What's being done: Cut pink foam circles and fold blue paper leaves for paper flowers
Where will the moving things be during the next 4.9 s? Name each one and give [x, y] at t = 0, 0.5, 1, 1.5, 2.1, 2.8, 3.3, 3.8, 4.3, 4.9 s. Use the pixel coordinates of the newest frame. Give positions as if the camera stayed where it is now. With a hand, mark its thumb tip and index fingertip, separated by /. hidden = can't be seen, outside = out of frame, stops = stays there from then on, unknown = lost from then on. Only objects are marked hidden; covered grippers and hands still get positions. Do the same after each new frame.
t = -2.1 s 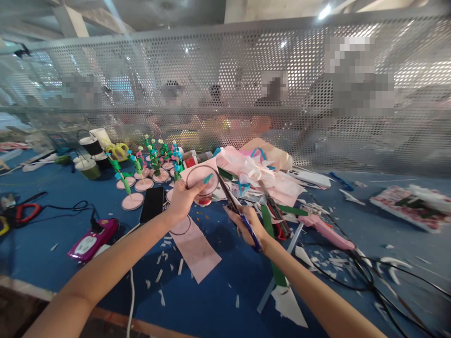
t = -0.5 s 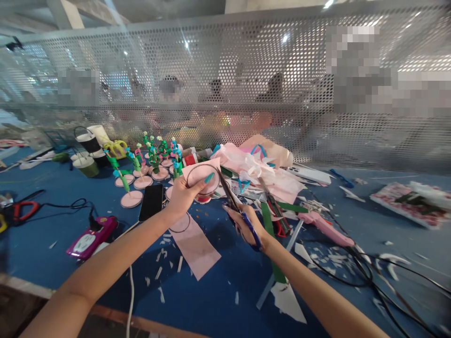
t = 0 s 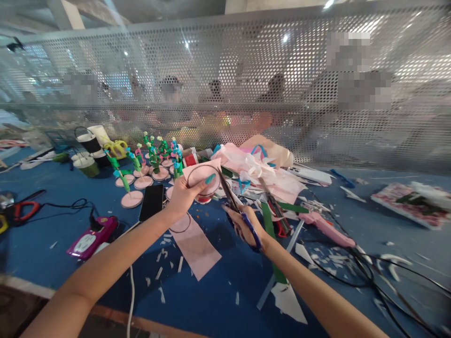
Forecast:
left hand: [212, 181]/[210, 176] [212, 181]/[210, 179] [210, 179]/[209, 178] [212, 180]/[209, 179] [210, 179]/[207, 179] [211, 180]/[208, 183] [214, 183]/[210, 182] [208, 179]/[203, 176] [211, 181]/[204, 179] [209, 179]/[201, 174]

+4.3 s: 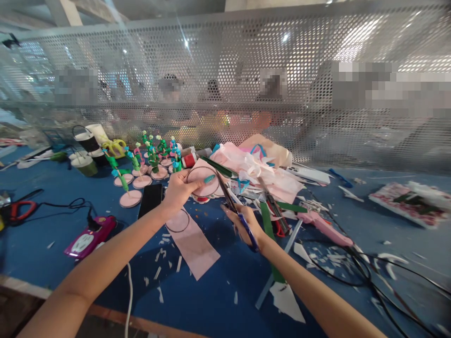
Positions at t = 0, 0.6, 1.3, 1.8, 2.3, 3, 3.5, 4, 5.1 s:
left hand: [210, 180]/[203, 179] [207, 179]/[200, 174] [207, 176]/[199, 170] [205, 176]/[198, 171] [207, 178]/[198, 171] [211, 182]/[201, 174] [212, 184]/[203, 174] [209, 180]/[200, 172] [208, 178]/[198, 171]

